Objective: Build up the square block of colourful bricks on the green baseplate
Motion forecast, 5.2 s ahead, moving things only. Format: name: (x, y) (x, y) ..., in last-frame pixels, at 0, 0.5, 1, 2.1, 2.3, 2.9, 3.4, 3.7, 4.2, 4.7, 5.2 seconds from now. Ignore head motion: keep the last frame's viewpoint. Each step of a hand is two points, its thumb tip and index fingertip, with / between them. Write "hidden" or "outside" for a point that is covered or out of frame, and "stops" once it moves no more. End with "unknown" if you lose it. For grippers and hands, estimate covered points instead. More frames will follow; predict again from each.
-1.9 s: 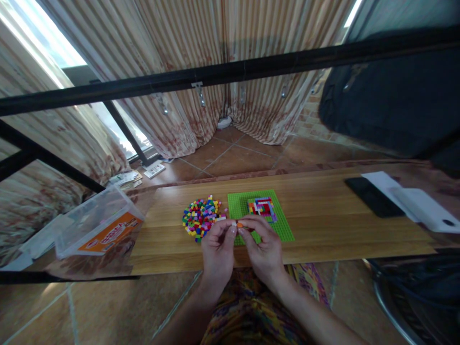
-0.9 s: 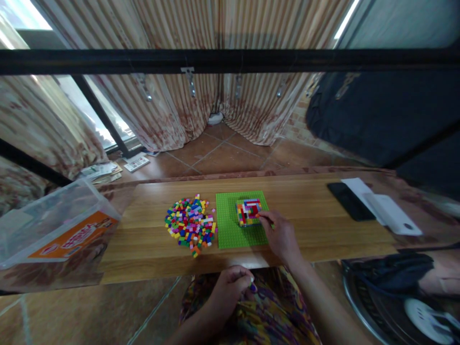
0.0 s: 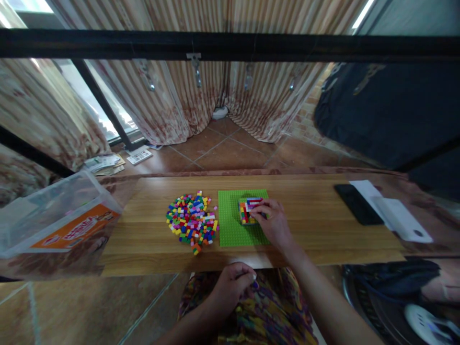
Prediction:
small white brick: (254, 277) (238, 258) (235, 254) (251, 214) (251, 213) (250, 213) hidden hidden hidden hidden hidden
small purple brick: (254, 285) (240, 263) (232, 266) (238, 265) (239, 263) (243, 260) (237, 235) (242, 236) (257, 220) (253, 211) (254, 212)
left hand: (257, 276)/(256, 281) (239, 258)/(240, 260) (237, 250)/(239, 256) (242, 255)/(242, 250) (242, 254)/(242, 250) (246, 257)/(244, 254) (236, 239)/(235, 228) (240, 240)/(240, 234) (240, 241)/(240, 236) (236, 245)/(239, 240) (236, 246)/(240, 240)
right hand: (252, 212)/(250, 215) (252, 227)/(246, 223) (239, 253)/(232, 251) (253, 214)/(252, 216) (252, 213)/(253, 216) (252, 213)/(251, 215) (243, 244)/(238, 235) (242, 241)/(237, 235) (263, 225)/(256, 220) (257, 212)/(253, 211) (256, 212)/(255, 216)

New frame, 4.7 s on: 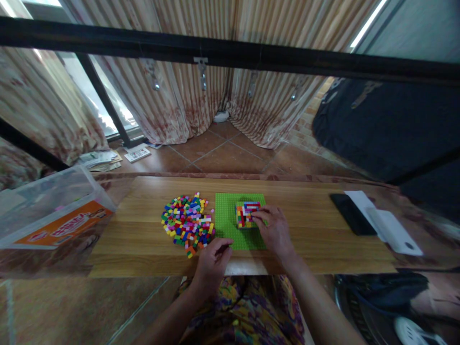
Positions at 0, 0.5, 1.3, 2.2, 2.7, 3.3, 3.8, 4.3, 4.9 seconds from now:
left hand: (231, 250)/(234, 244) (231, 251)/(236, 245) (231, 246)/(231, 242) (232, 251)/(235, 248) (232, 252)/(236, 250) (231, 252)/(236, 251) (230, 255)/(235, 255) (199, 255)/(205, 255) (199, 250)/(204, 251)
right hand: (254, 216)/(250, 216) (253, 217)/(252, 221) (255, 232)/(250, 222) (259, 225)/(255, 224) (253, 220)/(251, 221) (252, 219)/(254, 216) (254, 219)/(255, 218) (214, 234)/(207, 227) (211, 230)/(209, 224)

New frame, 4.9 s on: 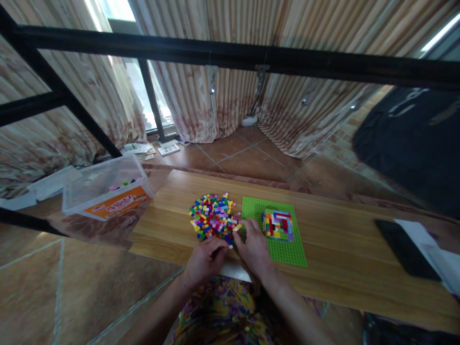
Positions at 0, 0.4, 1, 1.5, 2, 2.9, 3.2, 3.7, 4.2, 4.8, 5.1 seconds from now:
long yellow brick: (237, 227) (239, 243) (257, 258) (300, 238) (287, 233) (278, 232) stops
small dark brick: hidden hidden hidden hidden hidden hidden hidden hidden (237, 235) (264, 231) (304, 238)
left hand: (226, 248)/(230, 250) (234, 250)/(237, 245) (252, 259)/(252, 256) (250, 257)/(257, 253) (249, 254)/(256, 250) (249, 255)/(255, 251) (250, 255)/(256, 251) (247, 266)/(251, 274) (246, 272)/(250, 277) (247, 269)/(251, 276) (248, 268)/(253, 275)
right hand: (238, 231)/(237, 224) (238, 250)/(239, 238) (262, 261)/(255, 259) (307, 242)/(300, 239) (295, 237)/(289, 234) (288, 239)/(274, 229) (289, 246)/(275, 230) (258, 241)/(248, 237) (239, 234)/(236, 240) (268, 236)/(260, 232) (308, 239)/(301, 237)

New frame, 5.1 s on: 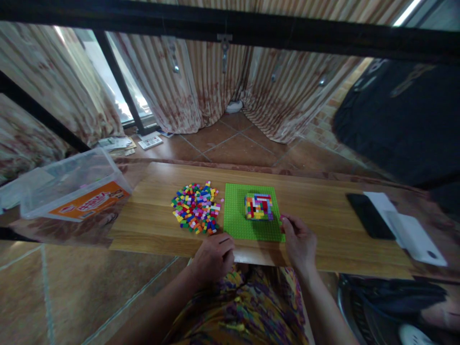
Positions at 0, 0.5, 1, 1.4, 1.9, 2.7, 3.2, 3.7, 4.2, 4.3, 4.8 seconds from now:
small dark brick: (281, 218) (274, 213) (271, 212) (270, 213) (281, 213) hidden hidden (221, 226) (224, 231) (224, 231) (228, 231)
pale pink brick: (215, 208) (215, 208) (215, 208) (215, 208) (215, 208) (215, 209) (219, 210) (226, 232) hidden hidden hidden
left hand: (230, 251)/(235, 257) (230, 250)/(236, 256) (231, 250)/(236, 255) (231, 250)/(235, 255) (230, 249)/(235, 254) (231, 254)/(234, 257) (230, 248)/(235, 253) (222, 232)/(225, 225) (221, 239)/(229, 231) stops
right hand: (284, 218)/(279, 217) (275, 213)/(271, 212) (272, 211)/(273, 211) (271, 210)/(273, 211) (287, 208)/(283, 213) (222, 212)/(215, 207) (223, 210)/(219, 208) (231, 235)/(225, 229) stops

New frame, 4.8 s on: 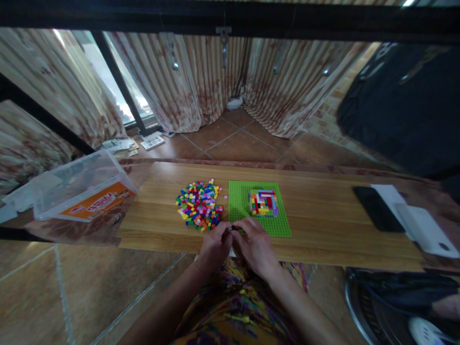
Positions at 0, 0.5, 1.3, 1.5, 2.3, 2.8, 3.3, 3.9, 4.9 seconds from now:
small dark brick: (233, 227) (262, 207) (267, 203) (267, 201) (269, 204) (266, 205) (266, 205) (266, 205) hidden
small magenta brick: hidden hidden hidden hidden hidden hidden (235, 228) (235, 228) (271, 208)
right hand: (233, 231)/(230, 229) (266, 212)/(262, 208) (271, 204)/(268, 204) (270, 205)/(267, 205) (270, 204)/(270, 202) (271, 208)/(269, 205) (237, 230)/(230, 227) (236, 229)/(231, 231) (273, 207)/(271, 209)

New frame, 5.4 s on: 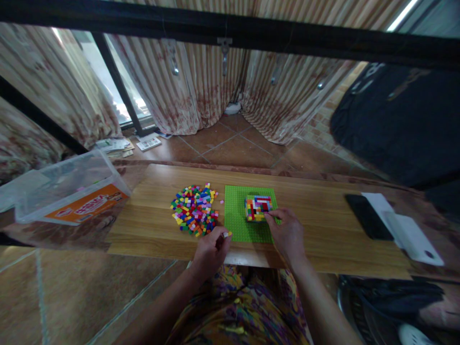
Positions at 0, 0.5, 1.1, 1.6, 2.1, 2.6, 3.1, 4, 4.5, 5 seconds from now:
right hand: (267, 212)/(266, 217) (268, 212)/(267, 217) (269, 214)/(266, 216) (268, 216)/(265, 215) (267, 215)/(265, 216) (268, 213)/(265, 215) (272, 212)/(269, 215) (267, 209)/(269, 214) (236, 236)/(231, 229) (232, 236)/(226, 237)

